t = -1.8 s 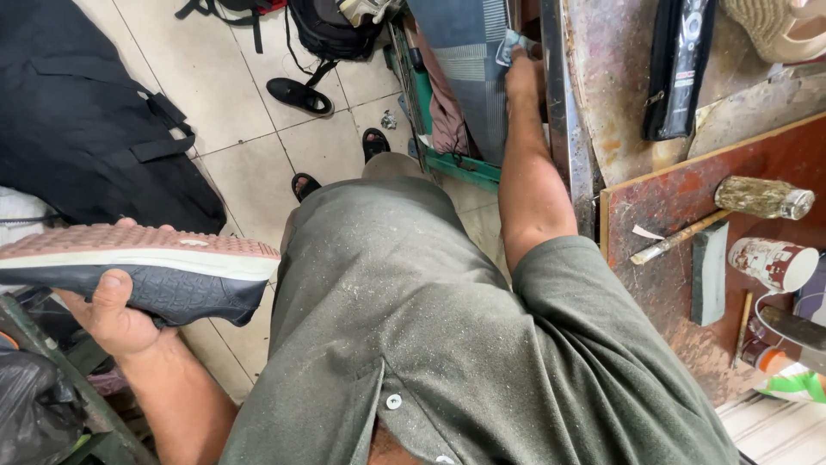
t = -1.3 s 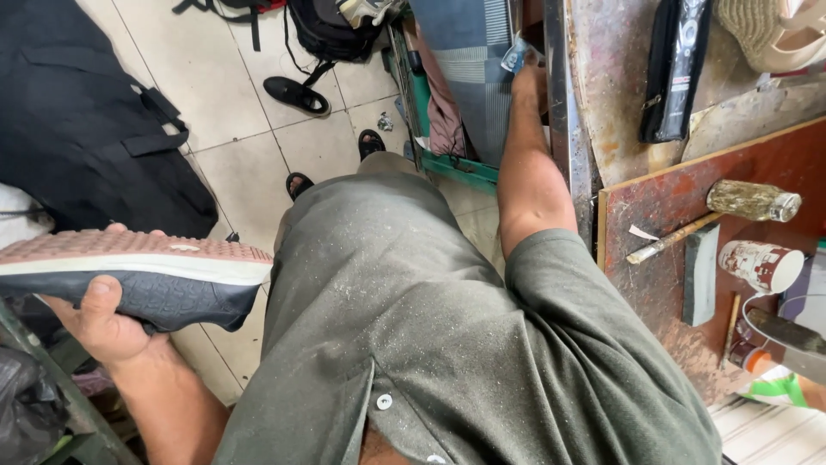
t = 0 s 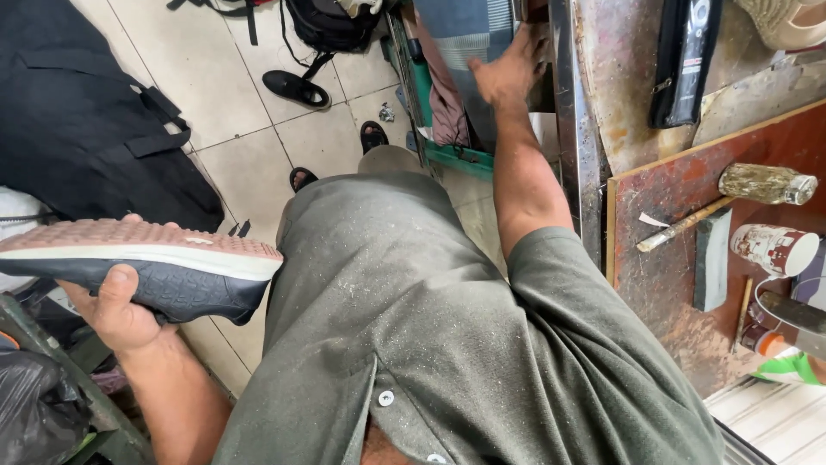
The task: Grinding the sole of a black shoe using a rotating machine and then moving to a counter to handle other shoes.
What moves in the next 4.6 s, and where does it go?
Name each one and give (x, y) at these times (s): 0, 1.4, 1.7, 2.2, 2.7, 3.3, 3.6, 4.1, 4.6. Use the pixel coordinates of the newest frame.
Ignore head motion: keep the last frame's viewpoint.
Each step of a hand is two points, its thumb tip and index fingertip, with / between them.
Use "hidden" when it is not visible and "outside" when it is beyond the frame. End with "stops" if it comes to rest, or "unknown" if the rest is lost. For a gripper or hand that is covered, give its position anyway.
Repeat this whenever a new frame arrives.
black sneaker with white and pink sole: (152, 265) (273, 366) outside outside outside outside outside stops
left hand: (125, 268)/(62, 226) (270, 369)/(200, 375) outside outside outside outside outside outside outside
right hand: (469, 56)/(528, 23) (299, 321)/(256, 307) outside outside outside outside outside outside outside

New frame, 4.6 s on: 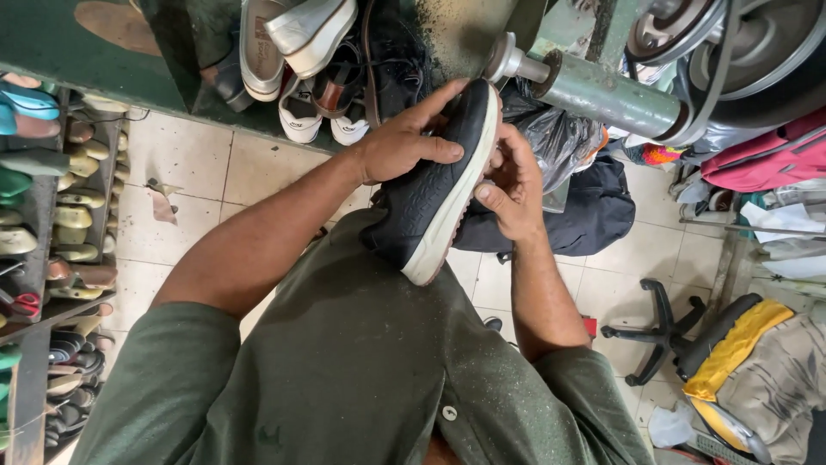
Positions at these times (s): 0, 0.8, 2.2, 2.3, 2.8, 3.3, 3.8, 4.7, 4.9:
left hand: (458, 150)/(468, 80) (458, 147)/(469, 77) (460, 148)/(468, 77) (460, 150)/(468, 76) (461, 147)/(467, 76) (462, 141)/(468, 75) (462, 131)/(466, 74) (463, 149)/(466, 77) (461, 161)/(466, 80)
right hand: (483, 188)/(490, 127) (483, 184)/(492, 121) (485, 186)/(492, 122) (485, 186)/(492, 121) (487, 184)/(492, 121) (490, 180)/(494, 120) (491, 171)/(491, 116) (488, 188)/(498, 122) (482, 196)/(492, 126)

